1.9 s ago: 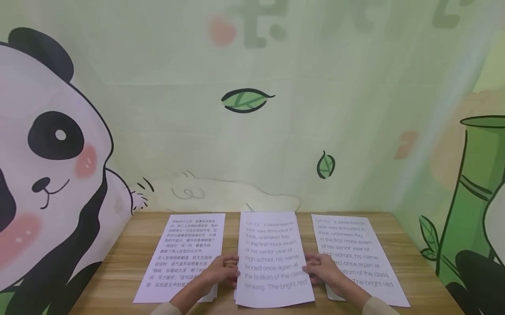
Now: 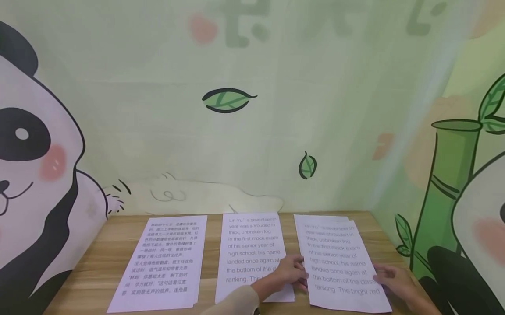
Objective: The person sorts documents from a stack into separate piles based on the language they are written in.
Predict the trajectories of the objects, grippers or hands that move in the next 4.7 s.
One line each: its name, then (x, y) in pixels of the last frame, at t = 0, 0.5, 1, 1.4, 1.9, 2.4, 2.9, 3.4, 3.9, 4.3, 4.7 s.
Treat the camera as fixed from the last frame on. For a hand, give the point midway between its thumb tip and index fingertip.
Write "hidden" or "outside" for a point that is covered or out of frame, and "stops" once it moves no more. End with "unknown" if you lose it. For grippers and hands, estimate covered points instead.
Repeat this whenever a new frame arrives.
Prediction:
white sheet with English text: (253, 254) (253, 254) (253, 254) (253, 254) (253, 254) (254, 254) (254, 256) (253, 256) (262, 247) (282, 245) (310, 247)
left hand: (299, 258) (298, 254) (278, 243) (241, 239) (219, 257) (221, 258) (222, 256) (221, 260) (228, 257) (246, 253) (271, 250)
right hand: (360, 263) (358, 261) (353, 253) (316, 247) (281, 258) (277, 254) (279, 253) (281, 256) (291, 250) (309, 250) (333, 252)

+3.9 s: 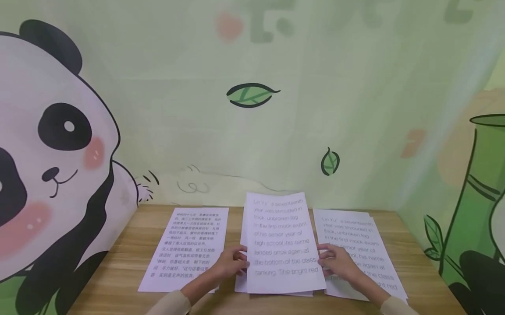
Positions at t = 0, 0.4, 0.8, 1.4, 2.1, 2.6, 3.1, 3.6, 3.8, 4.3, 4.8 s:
white sheet with English text: (281, 242) (302, 240) (332, 244) (359, 248) stops
white sheet with English text: (241, 282) (241, 282) (241, 282) (241, 282) (241, 282) (241, 282) (241, 282) (241, 282) (241, 282) (274, 248) (273, 249)
left hand: (247, 249) (265, 247) (290, 245) (316, 248) (301, 245) (251, 251) (237, 254) (238, 253) (240, 254) stops
right hand: (310, 247) (329, 247) (354, 251) (381, 254) (380, 254) (340, 252) (308, 252) (301, 254) (300, 255) (300, 251) (297, 252)

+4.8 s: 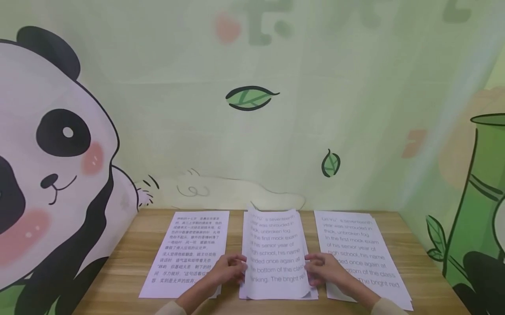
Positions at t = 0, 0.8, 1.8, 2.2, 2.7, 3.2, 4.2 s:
white sheet with English text: (275, 252) (267, 256) (277, 231) (292, 229) (316, 236) (344, 240) (356, 256)
left hand: (244, 255) (236, 262) (242, 247) (255, 246) (279, 247) (305, 250) (317, 255)
right hand: (299, 254) (297, 259) (307, 243) (320, 243) (345, 248) (372, 255) (381, 261)

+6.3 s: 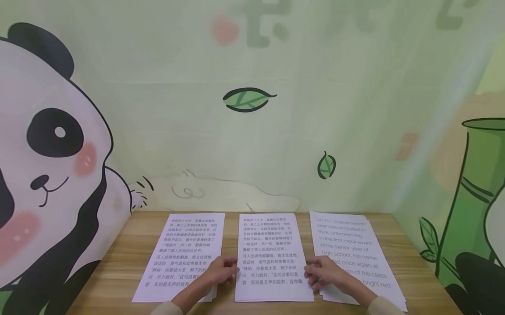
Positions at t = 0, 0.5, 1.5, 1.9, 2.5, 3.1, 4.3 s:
white sheet with Chinese text: (271, 254) (271, 255) (273, 256) (271, 249) (256, 237) (216, 236) (187, 254)
left hand: (236, 254) (237, 252) (238, 259) (236, 256) (219, 246) (184, 246) (155, 257)
right hand: (299, 256) (298, 251) (298, 257) (297, 253) (283, 245) (246, 246) (217, 255)

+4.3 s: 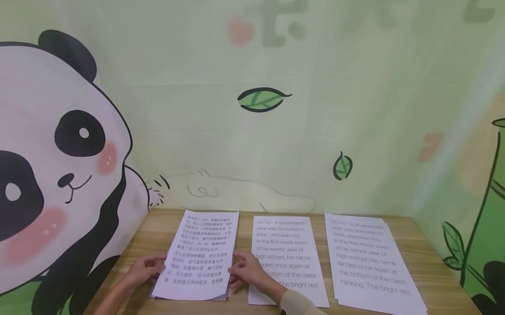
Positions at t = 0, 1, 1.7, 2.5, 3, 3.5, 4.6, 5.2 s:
white sheet with English text: (285, 257) (285, 257) (285, 257) (282, 257) (280, 257) (281, 249) (333, 240) (361, 246)
left hand: (171, 253) (211, 253) (247, 266) (248, 257) (247, 261) (246, 257) (294, 249) (319, 247)
right hand: (230, 253) (278, 248) (313, 258) (308, 255) (305, 257) (310, 252) (360, 250) (387, 252)

